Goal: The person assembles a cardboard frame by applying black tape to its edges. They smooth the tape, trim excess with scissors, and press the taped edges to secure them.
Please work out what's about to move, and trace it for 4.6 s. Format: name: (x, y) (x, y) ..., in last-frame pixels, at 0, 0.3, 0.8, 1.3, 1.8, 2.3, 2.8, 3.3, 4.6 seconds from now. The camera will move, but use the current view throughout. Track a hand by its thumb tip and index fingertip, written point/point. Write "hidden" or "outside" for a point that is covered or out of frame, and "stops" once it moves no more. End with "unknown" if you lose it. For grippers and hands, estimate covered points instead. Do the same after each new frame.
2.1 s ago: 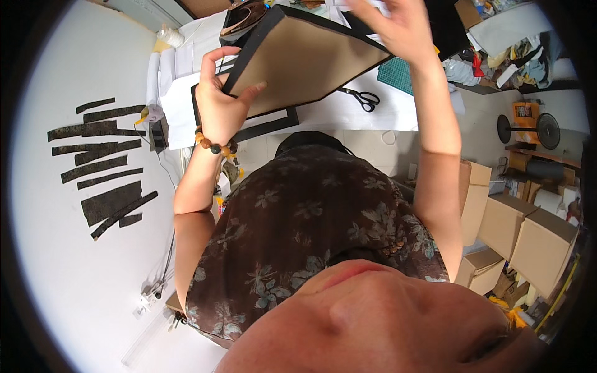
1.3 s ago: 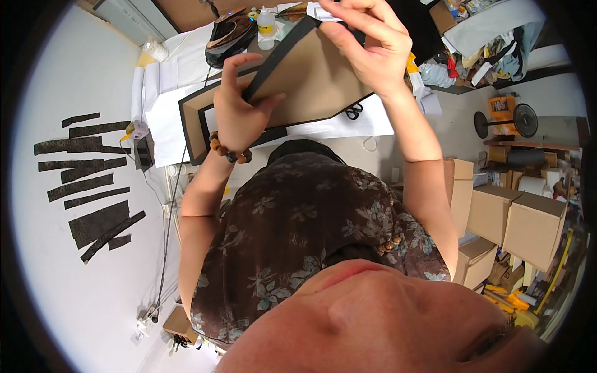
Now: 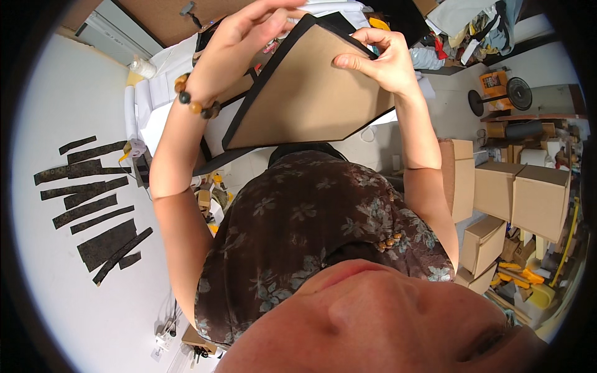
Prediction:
black-edged cardboard panel: (310, 91) (314, 92) (319, 90) (317, 85) (320, 80) (328, 81) (323, 78) stops
left hand: (284, 26)/(296, 4) (311, 23)/outside (318, 5)/outside outside outside outside (300, 8)/outside (320, 57)/(323, 14) (308, 58)/(303, 43)
right hand: (335, 64)/(346, 55) (337, 59)/(342, 33) (342, 50)/(348, 17) (336, 46)/(343, 12) (335, 37)/(343, 2) (339, 38)/(348, 1) (344, 37)/(352, 0) (345, 47)/(355, 3) (316, 40)/(303, 15)

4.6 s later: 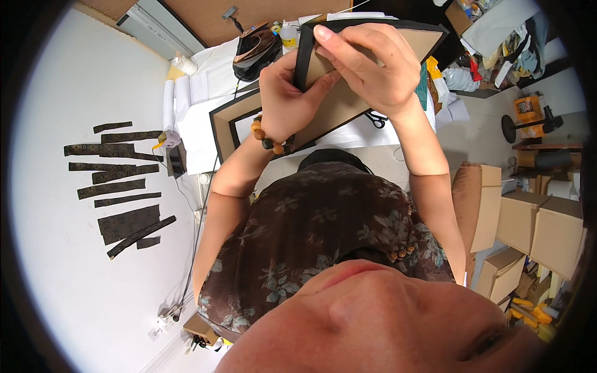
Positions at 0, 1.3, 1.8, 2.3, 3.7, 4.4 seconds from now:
black-edged cardboard panel: (343, 91) (349, 49) (351, 48) (338, 76) (265, 87) (255, 74)
black scissors: (375, 118) (375, 118) (375, 118) (375, 118) (359, 113) (321, 97)
left hand: (333, 75)/(329, 60) (345, 69)/(334, 65) (349, 70)/(339, 65) (338, 52)/(335, 24) (237, 76)/(228, 73) (235, 84)/(218, 92)
right hand: (339, 58)/(323, 35) (360, 45)/(367, 31) (355, 44)/(385, 29) (359, 56)/(360, 34) (371, 124)/(372, 119) (367, 136)/(335, 128)

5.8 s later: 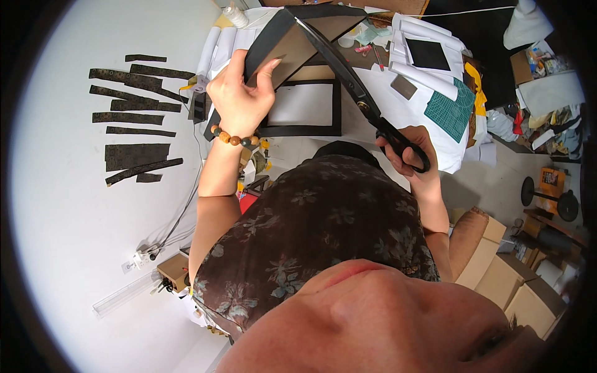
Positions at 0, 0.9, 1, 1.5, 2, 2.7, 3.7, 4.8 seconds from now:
black-edged cardboard panel: (294, 47) (312, 88) (312, 92) (328, 101) (323, 105) (290, 100) (319, 120) (320, 133)
black scissors: (366, 101) (416, 120) (408, 125) stops
left hand: (272, 59)/(252, 64) (279, 70)/(273, 57) (284, 73)/(279, 60) (306, 92)/(297, 84) (303, 99)/(293, 89) (256, 68)/(255, 52) (326, 84)/(320, 76) (339, 97)/(337, 81)
right hand: (413, 154)/(379, 143) (412, 132)/(423, 126) (407, 140)/(416, 133) (377, 51)/(378, 42) (345, 53)/(350, 53) (406, 63)/(407, 56) (386, 113)/(376, 118) (317, 7)/outside

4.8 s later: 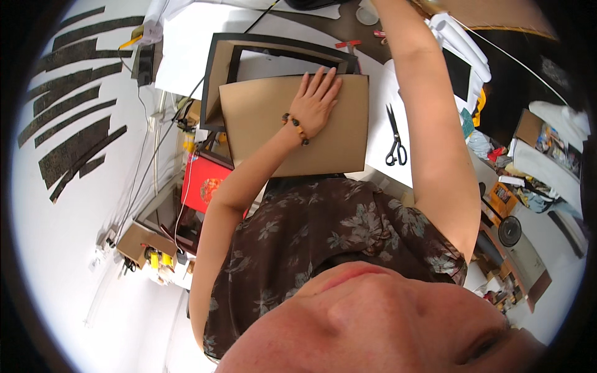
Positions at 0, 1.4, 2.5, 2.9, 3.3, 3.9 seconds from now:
black and copper clothes iron: (312, 4) hidden (418, 95) (412, 93) (399, 93) (395, 123)
left hand: (335, 101)/(339, 79) (203, 100)/(191, 104) (329, 106)/(334, 78) unknown
right hand: outside (314, 22)/(312, 14) (412, 85)/(420, 73) (407, 84)/(418, 77) (393, 86)/(405, 76) (383, 110)/(394, 101)

